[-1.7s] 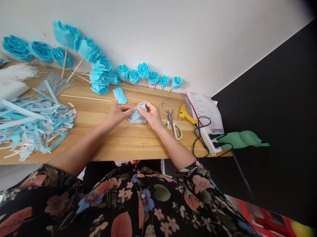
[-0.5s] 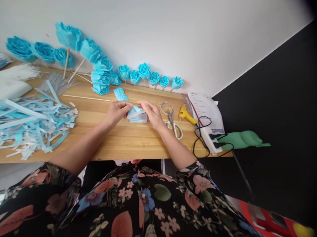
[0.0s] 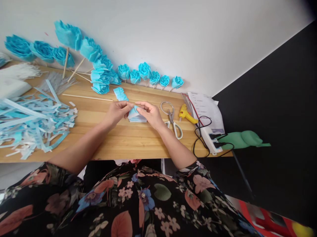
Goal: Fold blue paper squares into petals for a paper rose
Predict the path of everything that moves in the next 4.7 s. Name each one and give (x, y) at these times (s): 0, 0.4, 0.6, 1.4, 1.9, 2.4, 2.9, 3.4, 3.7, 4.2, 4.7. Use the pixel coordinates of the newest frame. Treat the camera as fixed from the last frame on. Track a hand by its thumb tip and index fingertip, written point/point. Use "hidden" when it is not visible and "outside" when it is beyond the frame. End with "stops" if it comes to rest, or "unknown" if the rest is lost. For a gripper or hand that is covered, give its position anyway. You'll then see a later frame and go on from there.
light blue paper square: (136, 109) (138, 109) (139, 109) (138, 108) (137, 110) (134, 104) (135, 102) (135, 103) (136, 104) stops
right hand: (136, 109)/(134, 104) (138, 108)/(137, 102) (140, 106)/(139, 100) (140, 104)/(138, 100) (138, 108)/(138, 98) (141, 111)/(134, 99) (135, 111)/(134, 112) (137, 107)/(139, 108) (138, 106)/(140, 107) (138, 107)/(139, 99) (138, 107)/(136, 99)

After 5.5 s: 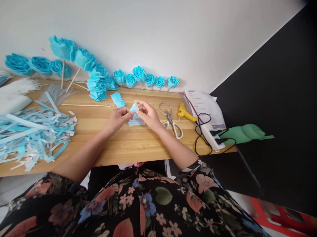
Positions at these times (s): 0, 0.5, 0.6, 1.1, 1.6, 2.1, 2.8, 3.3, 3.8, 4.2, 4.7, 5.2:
light blue paper square: (134, 109) (129, 106) (129, 106) (134, 111) (135, 113) (134, 110) (133, 110) (134, 114) (135, 116) (134, 116) (134, 113) (136, 118)
left hand: (136, 112)/(132, 117) (130, 108)/(126, 113) (130, 108)/(126, 113) (135, 112)/(130, 117) (135, 114)/(132, 118) (136, 113)/(131, 118) (137, 114)/(131, 116) (138, 118)/(133, 120) (137, 116)/(133, 117) (138, 116)/(133, 118) (137, 116)/(132, 118) (138, 118)/(134, 120)
right hand: (135, 110)/(133, 102) outside outside (158, 115)/(149, 110) (139, 116)/(135, 119) (137, 114)/(137, 113) (135, 114)/(132, 104) (134, 112)/(133, 112) (138, 112)/(132, 115) (138, 112)/(133, 112) (137, 113)/(133, 106) (136, 113)/(135, 115)

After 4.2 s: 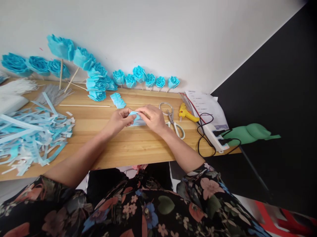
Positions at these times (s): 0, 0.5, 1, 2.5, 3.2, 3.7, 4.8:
right hand: (138, 112)/(134, 112) (138, 113)/(134, 105) (137, 113)/(136, 116) (137, 113)/(138, 116) (138, 113)/(140, 116) (138, 111)/(141, 117) (169, 113)/(169, 113)

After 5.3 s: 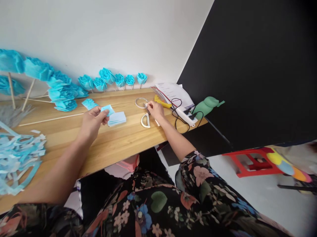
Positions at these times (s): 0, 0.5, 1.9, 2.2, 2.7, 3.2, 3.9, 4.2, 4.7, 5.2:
light blue paper square: (107, 110) (107, 110) (115, 115) (114, 116) (115, 117) (112, 110) (114, 109) (111, 107) stops
left hand: (109, 111)/(107, 116) (109, 112)/(107, 115) (117, 115)/(113, 119) (116, 115)/(112, 118) (119, 117)/(115, 120) (116, 114)/(113, 117) (115, 113)/(112, 118) (112, 112)/(108, 116) (113, 113)/(111, 114) (114, 113)/(111, 114)
right hand: (147, 105)/(147, 107) (149, 102)/(147, 103) (121, 115)/(116, 116) (122, 115)/(115, 117) (117, 115)/(109, 108) (115, 110)/(110, 103) (116, 112)/(111, 102) (139, 98)/(136, 95) (145, 105)/(144, 105) (147, 105)/(145, 104)

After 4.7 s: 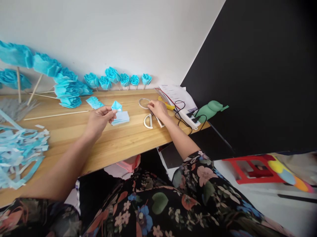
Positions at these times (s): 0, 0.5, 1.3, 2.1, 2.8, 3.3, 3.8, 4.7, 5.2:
light blue paper square: (116, 107) (116, 106) (116, 106) (120, 110) (120, 110) (119, 111) (118, 108) (121, 110) (123, 111)
left hand: (118, 111)/(115, 113) (118, 112)/(115, 113) (117, 111)/(115, 114) (121, 113)/(118, 121) (121, 112)/(118, 119) (121, 111)/(118, 118) (119, 110)/(117, 116) (121, 112)/(118, 118) (122, 113)/(120, 117)
right hand: (148, 106)/(147, 106) (150, 105)/(148, 105) (152, 103)/(150, 104) (128, 107)/(122, 107) (127, 108)/(122, 109) (125, 110)/(121, 111) (129, 106)/(120, 104) (124, 109)/(119, 102) (125, 109)/(122, 98)

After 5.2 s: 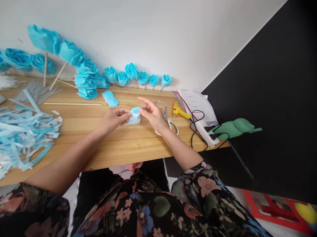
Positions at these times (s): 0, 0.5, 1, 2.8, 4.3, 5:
left hand: (134, 115)/(131, 118) (134, 116)/(131, 119) (133, 114)/(130, 117) (136, 116)/(132, 118) (131, 111)/(128, 112) (135, 116)/(130, 118)
right hand: (138, 110)/(137, 98) (137, 110)/(134, 98) (136, 114)/(133, 102) (135, 114)/(132, 102) stops

